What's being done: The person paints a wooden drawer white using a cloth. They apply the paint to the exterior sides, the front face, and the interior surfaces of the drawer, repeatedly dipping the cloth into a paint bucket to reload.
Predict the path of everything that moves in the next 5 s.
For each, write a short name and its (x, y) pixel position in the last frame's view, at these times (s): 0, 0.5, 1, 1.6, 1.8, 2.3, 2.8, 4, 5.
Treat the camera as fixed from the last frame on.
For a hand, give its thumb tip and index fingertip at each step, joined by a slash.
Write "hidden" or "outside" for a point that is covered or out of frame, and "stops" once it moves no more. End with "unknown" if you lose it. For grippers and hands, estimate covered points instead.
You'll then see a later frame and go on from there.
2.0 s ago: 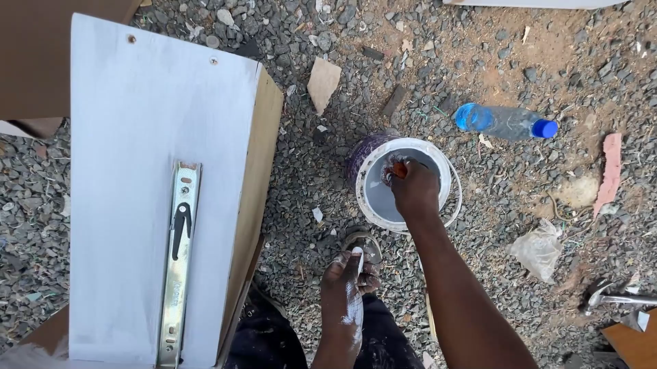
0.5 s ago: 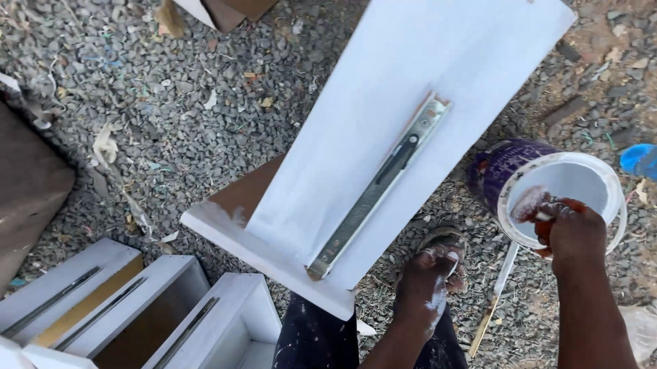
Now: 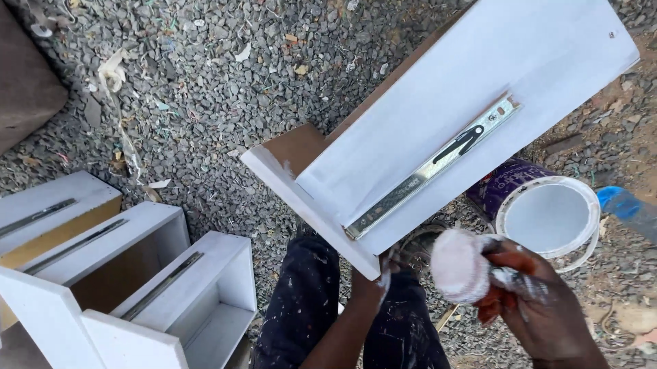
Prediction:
wooden drawer with metal slides: (441, 133) (350, 76) (243, 43) (279, 117) (316, 127) (295, 150) (323, 148) (294, 151) (300, 140)
paint-soaked orange cloth: (467, 269) (330, 199) (313, 164) (389, 253) (239, 132) (366, 246) hidden (303, 120) (408, 257)
left hand: (380, 249)/(386, 247) (233, 157)/(263, 154) (237, 154)/(259, 149) (243, 171)/(280, 162) (258, 167)/(290, 162) (249, 168)/(280, 148) (258, 177)/(301, 148) (294, 176)/(315, 164) (278, 173)/(324, 149)
right hand: (487, 288)/(487, 264) (335, 181)/(332, 192) (309, 151)/(317, 164) (400, 278)/(384, 254) (243, 137)/(251, 135) (368, 261)/(364, 254) (334, 247)/(340, 234) (302, 110)/(307, 120) (416, 278)/(403, 249)

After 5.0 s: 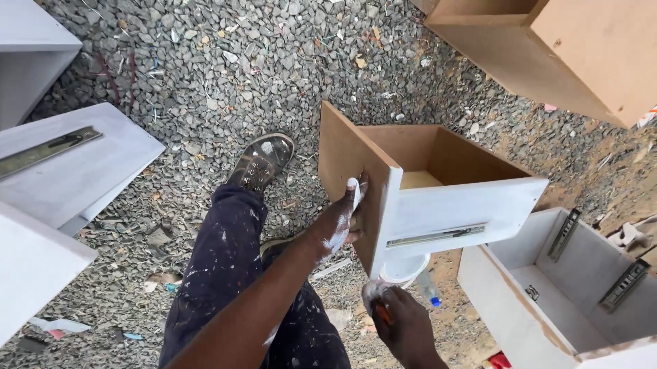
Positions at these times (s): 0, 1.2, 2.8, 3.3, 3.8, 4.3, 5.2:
wooden drawer with metal slides: (421, 200) (424, 195) (384, 204) (385, 203) (406, 204) (431, 206) (430, 198)
paint-soaked orange cloth: (377, 299) (435, 295) (423, 343) (427, 137) (484, 132) (423, 113) (457, 168)
left hand: (346, 182)/(367, 177) (330, 155)/(349, 153) (323, 179)/(317, 168) (361, 203)/(287, 195) (396, 219)/(366, 224) (464, 220)/(428, 213) (446, 209)/(413, 201)
right hand: (374, 317)/(377, 293) (438, 297)/(436, 291) (428, 354)/(427, 340) (436, 138)/(435, 136) (484, 137)/(492, 122) (432, 114)/(414, 109) (469, 175)/(456, 152)

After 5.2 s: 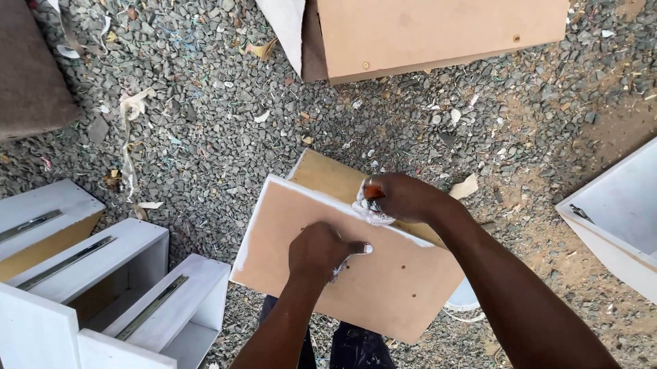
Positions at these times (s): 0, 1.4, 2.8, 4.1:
wooden drawer with metal slides: (347, 246) (330, 250) (325, 231) (346, 254)
paint-soaked orange cloth: (371, 201) (307, 176) hidden (469, 289)
left hand: (360, 250)/(338, 254) (350, 246)/(336, 256) (353, 253)/(336, 254) (438, 338)/(433, 337)
right hand: (381, 203)/(368, 185) (312, 182)/(312, 182) (489, 285)/(493, 282) (485, 289)/(476, 287)

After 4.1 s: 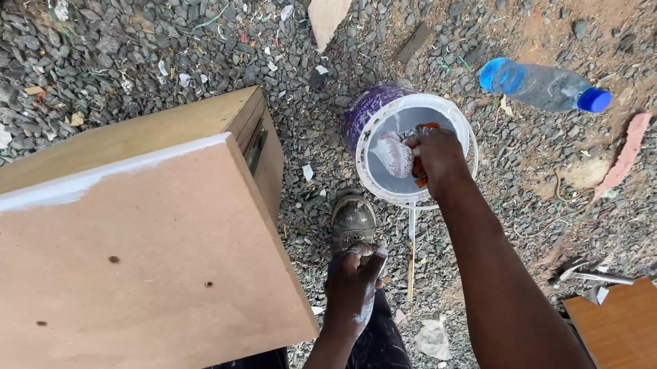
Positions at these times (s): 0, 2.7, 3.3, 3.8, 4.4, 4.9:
wooden drawer with metal slides: (144, 241) (218, 264) (148, 188) (144, 161) (143, 161) (156, 156)
paint-soaked orange cloth: (400, 154) (377, 242) (350, 216) (227, 85) (169, 79) (187, 365)
left hand: (382, 255)/(384, 255) (53, 246)/(147, 227) outside/(26, 191) outside/(20, 156) (20, 102)/(41, 145) outside/(31, 139)
right hand: (421, 138)/(407, 145) (406, 257)/(369, 217) (342, 246)/(363, 185) (214, 151)/(233, 132) (174, 73)/(198, 80) (200, 365)/(194, 340)

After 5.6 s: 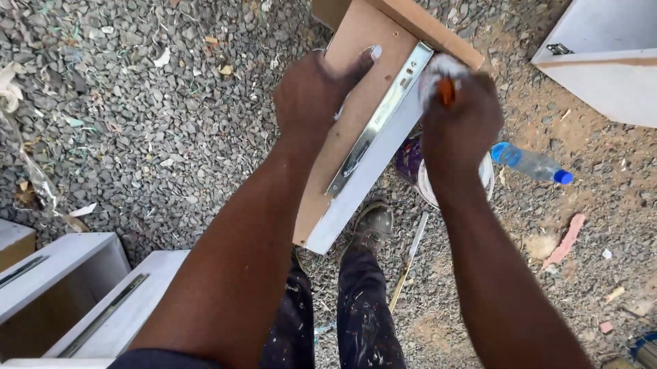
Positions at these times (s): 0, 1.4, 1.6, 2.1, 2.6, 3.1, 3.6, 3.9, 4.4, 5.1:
wooden drawer with metal slides: (370, 118) (345, 133) (345, 133) (345, 133) (345, 133) (345, 133) (356, 112) (359, 104) (355, 93) (351, 84)
paint-soaked orange cloth: (441, 82) (463, 217) (471, 188) (451, 159) (445, 175) (441, 175) (453, 107) (439, 104) (447, 137) (438, 65)
left hand: (371, 60)/(329, 81) (382, 192)/(366, 173) (403, 263)/(392, 245) (418, 249)/(403, 237) (416, 243)/(397, 230) (431, 214)/(430, 211) (380, 133)/(377, 135) (382, 129)/(383, 137) (384, 126)/(381, 129) (389, 119)/(379, 116)
right hand: (441, 100)/(444, 106) (458, 219)/(478, 211) (471, 198)/(473, 185) (449, 158)/(452, 162) (449, 172)/(444, 169) (455, 166)/(444, 160) (459, 106)/(464, 96) (462, 108)/(465, 96) (480, 137)/(468, 121) (451, 60)/(449, 46)

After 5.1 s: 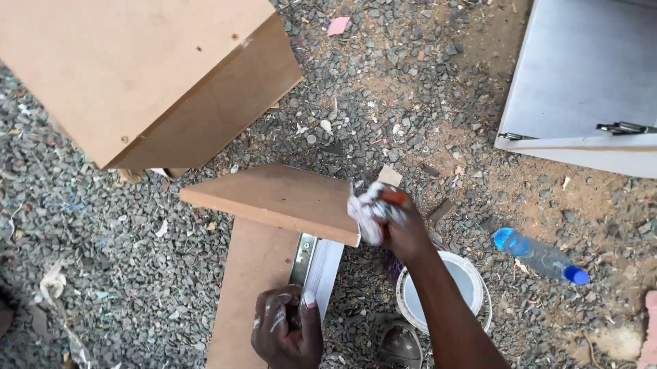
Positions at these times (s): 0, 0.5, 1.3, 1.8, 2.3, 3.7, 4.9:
wooden drawer with metal slides: (277, 261) (280, 277) (261, 302) (266, 303) (274, 300) (283, 294) (290, 293)
paint-soaked orange cloth: (372, 211) (412, 236) (246, 197) (280, 201) (233, 182) (270, 192) (461, 253)
left hand: (308, 298)/(301, 293) (311, 283)/(306, 281) (303, 294)/(297, 288) (304, 286)/(301, 284) (310, 287)/(304, 276) (328, 277)/(322, 268) (332, 285)/(331, 277)
right hand: (382, 206)/(378, 193) (430, 230)/(428, 201) (258, 211)/(250, 197) (273, 210)/(286, 195) (244, 190)/(235, 185) (274, 201)/(261, 193) (454, 257)/(473, 254)

